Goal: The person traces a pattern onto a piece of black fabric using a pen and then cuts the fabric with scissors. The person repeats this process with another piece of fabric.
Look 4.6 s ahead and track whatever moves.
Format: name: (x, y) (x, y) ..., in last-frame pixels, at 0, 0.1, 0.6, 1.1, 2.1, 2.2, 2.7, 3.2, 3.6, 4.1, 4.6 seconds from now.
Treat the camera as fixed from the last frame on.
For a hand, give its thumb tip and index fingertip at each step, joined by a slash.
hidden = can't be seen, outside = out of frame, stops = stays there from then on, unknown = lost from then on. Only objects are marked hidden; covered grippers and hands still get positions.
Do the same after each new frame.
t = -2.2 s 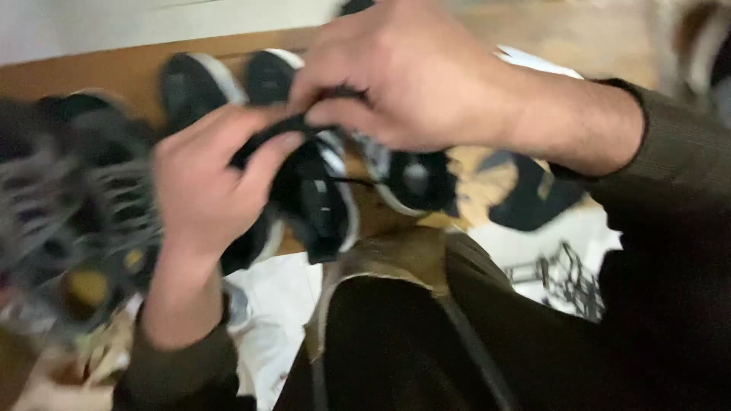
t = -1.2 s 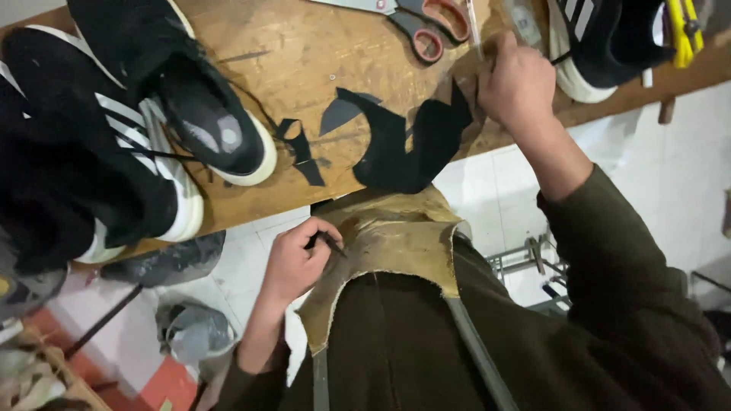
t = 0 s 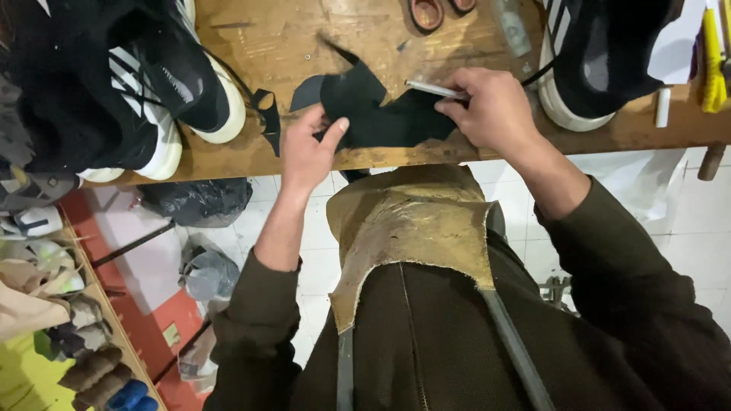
large black fabric piece: (383, 116) (387, 112) (382, 115) (380, 109) (376, 96) (380, 104) (384, 116) stops
small black pattern piece: (324, 126) (329, 122) (325, 151) (347, 121) (391, 132) stops
clear ballpoint pen: (436, 90) (446, 88) (456, 111) (396, 125) (421, 107) (423, 107) (415, 117) (420, 117) (429, 106) (522, 163) (465, 166)
left hand: (345, 121)/(343, 105) (352, 113)/(336, 91) (326, 145)/(329, 132) (363, 115)/(347, 71) (389, 126)/(382, 98) (372, 130)/(368, 103) (371, 127)/(366, 103) (370, 128)/(366, 104) (367, 128)/(362, 100) (345, 147)/(340, 138) (321, 89)/(318, 62)
right hand: (439, 105)/(449, 93) (445, 106)/(454, 93) (458, 116)/(458, 95) (434, 100)/(431, 102) (405, 133)/(409, 125) (411, 131)/(416, 124) (415, 131)/(423, 123) (415, 132)/(424, 123) (416, 124)/(432, 128) (481, 152)/(486, 134) (441, 159)/(433, 141)

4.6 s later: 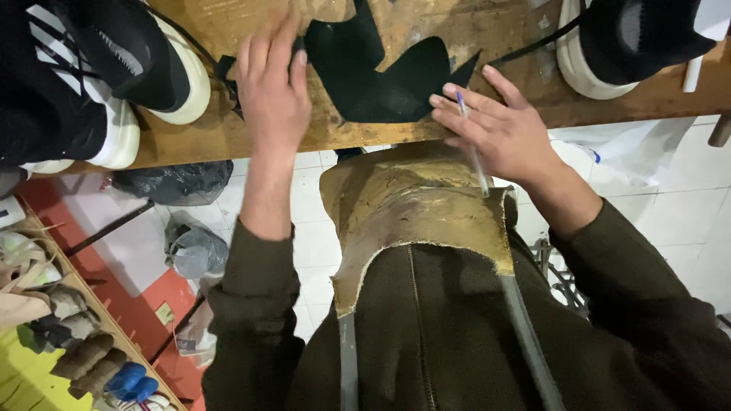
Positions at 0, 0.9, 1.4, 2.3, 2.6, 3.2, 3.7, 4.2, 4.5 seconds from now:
large black fabric piece: (375, 85) (417, 94) (379, 91) (401, 86) (405, 85) (418, 81) (389, 83) stops
small black pattern piece: (383, 108) (409, 118) (392, 125) (397, 110) (402, 110) (413, 109) (397, 109) stops
clear ballpoint pen: (473, 144) (499, 154) (462, 170) (493, 121) (495, 120) (503, 115) (497, 117) (497, 123) (497, 124)
left hand: (299, 52)/(293, 17) (390, 108)/(389, 83) (380, 124)/(372, 112) (377, 94)/(382, 94) (386, 90)/(387, 90) (403, 88)/(404, 87) (349, 90)/(349, 83) (371, 139)/(374, 117) (369, 140)/(374, 122)
right hand: (442, 133)/(434, 113) (481, 139)/(467, 124) (441, 167)/(423, 144) (466, 100)/(464, 94) (467, 101)/(465, 93) (471, 108)/(473, 84) (465, 109)/(467, 88) (469, 98)/(461, 99) (466, 101)/(463, 99)

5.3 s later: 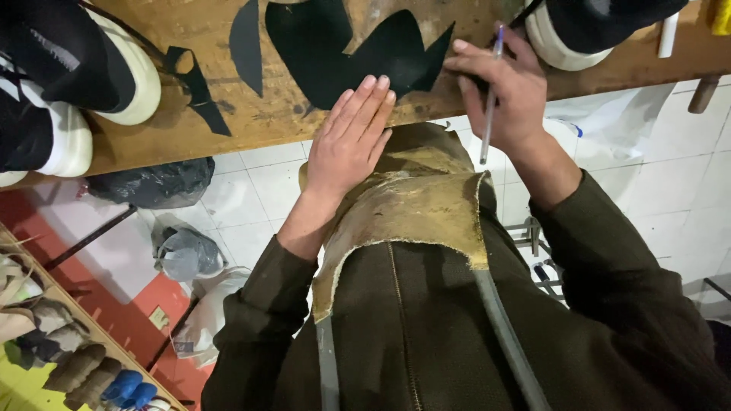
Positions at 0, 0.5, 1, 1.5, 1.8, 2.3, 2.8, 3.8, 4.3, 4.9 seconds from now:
clear ballpoint pen: (491, 95) (474, 99) (479, 107) (468, 116) (469, 112) (470, 109) (471, 110) (450, 88) (395, 75) (394, 77)
left hand: (389, 125)/(393, 92) (386, 123)/(391, 92) (386, 122)/(392, 93) (386, 121)/(393, 92) (368, 129)/(355, 94) (335, 150)/(333, 129) (442, 146)/(411, 80) (407, 118)/(405, 84) (412, 129)/(405, 97) (410, 129)/(409, 100)
right hand: (462, 68)/(454, 65) (464, 75)/(437, 67) (469, 78)/(447, 89) (458, 93)/(436, 93) (458, 91)/(436, 85) (465, 84)/(436, 83) (466, 84)/(430, 78) (409, 99)/(406, 79) (357, 88)/(356, 85) (354, 86)/(355, 85)

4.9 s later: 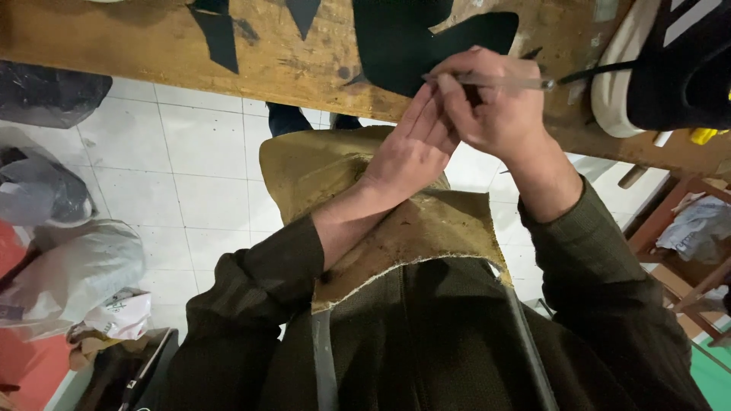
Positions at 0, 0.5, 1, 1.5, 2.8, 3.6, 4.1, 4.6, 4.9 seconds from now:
clear ballpoint pen: (491, 81) (477, 94) (507, 77) (490, 88) (524, 76) (537, 78) (546, 87) (556, 107) (559, 111)
left hand: (450, 135)/(464, 106) (442, 137)/(454, 110) (451, 137)/(467, 99) (450, 136)/(467, 105) (469, 130)/(481, 94) (463, 127)/(485, 89) (460, 123)/(490, 85) (465, 120)/(491, 84) (454, 119)/(492, 88)
right hand: (440, 73)/(436, 70) (430, 87)/(425, 84) (454, 75)/(447, 69) (447, 74)/(439, 72) (482, 55)/(474, 53) (496, 57)/(493, 52) (510, 63)/(507, 58) (527, 83)/(518, 75) (535, 85)/(518, 78)

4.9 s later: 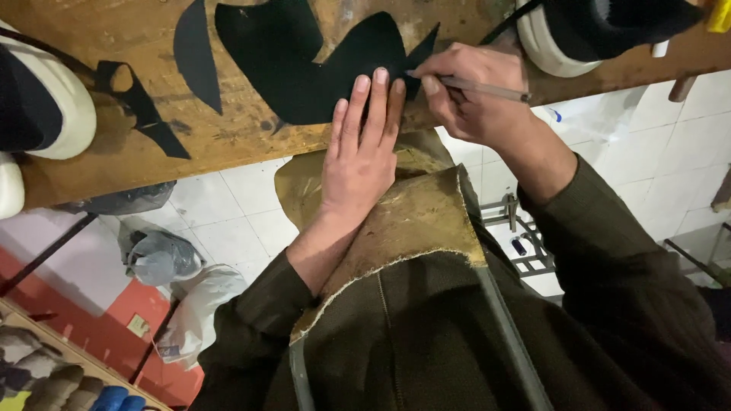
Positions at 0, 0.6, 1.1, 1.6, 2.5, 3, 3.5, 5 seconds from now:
large black fabric piece: (320, 78) (320, 78) (320, 78) (337, 62) (364, 116) stops
clear ballpoint pen: (471, 86) (487, 96) (465, 119) (447, 132) (462, 191) (406, 170) (394, 171) (393, 175)
left hand: (381, 126)/(401, 85) (376, 125)/(404, 82) (387, 124)/(403, 83) (336, 101)/(385, 88) (344, 94)/(387, 94) unknown
right hand: (429, 73)/(417, 69) (447, 83)/(433, 81) (447, 106)/(431, 90) (437, 112)/(424, 93) (444, 172)/(438, 155) (375, 143)/(373, 134) (366, 139)/(366, 136) (368, 143)/(366, 137)

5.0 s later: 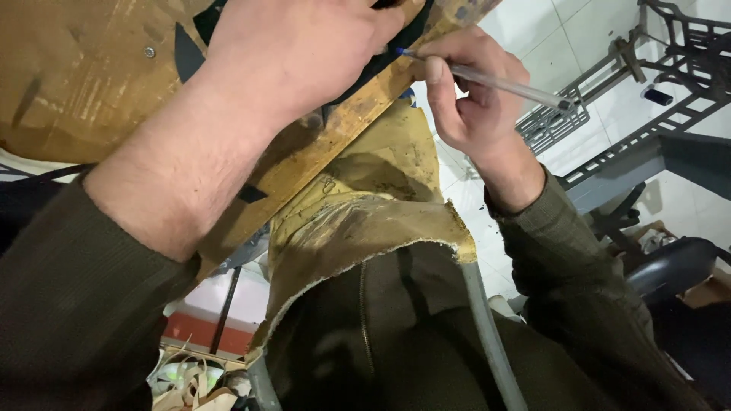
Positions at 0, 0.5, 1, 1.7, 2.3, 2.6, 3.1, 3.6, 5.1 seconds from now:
large black fabric piece: (377, 63) (377, 63) (377, 63) (377, 63) (377, 63) (377, 63) (377, 63) (377, 63) outside
clear ballpoint pen: (484, 79) (479, 82) (503, 62) (518, 44) (539, 23) (539, 25) (537, 23) outside outside
left hand: (348, 33)/(390, 6) (364, 31)/outside (363, 30)/outside (352, 19)/outside outside (341, 14)/outside (339, 12)/outside (316, 7)/outside (420, 15)/outside
right hand: (431, 59)/(425, 54) (427, 60)/(423, 62) (447, 36)/(441, 37) (462, 15)/(453, 15) outside outside outside outside outside

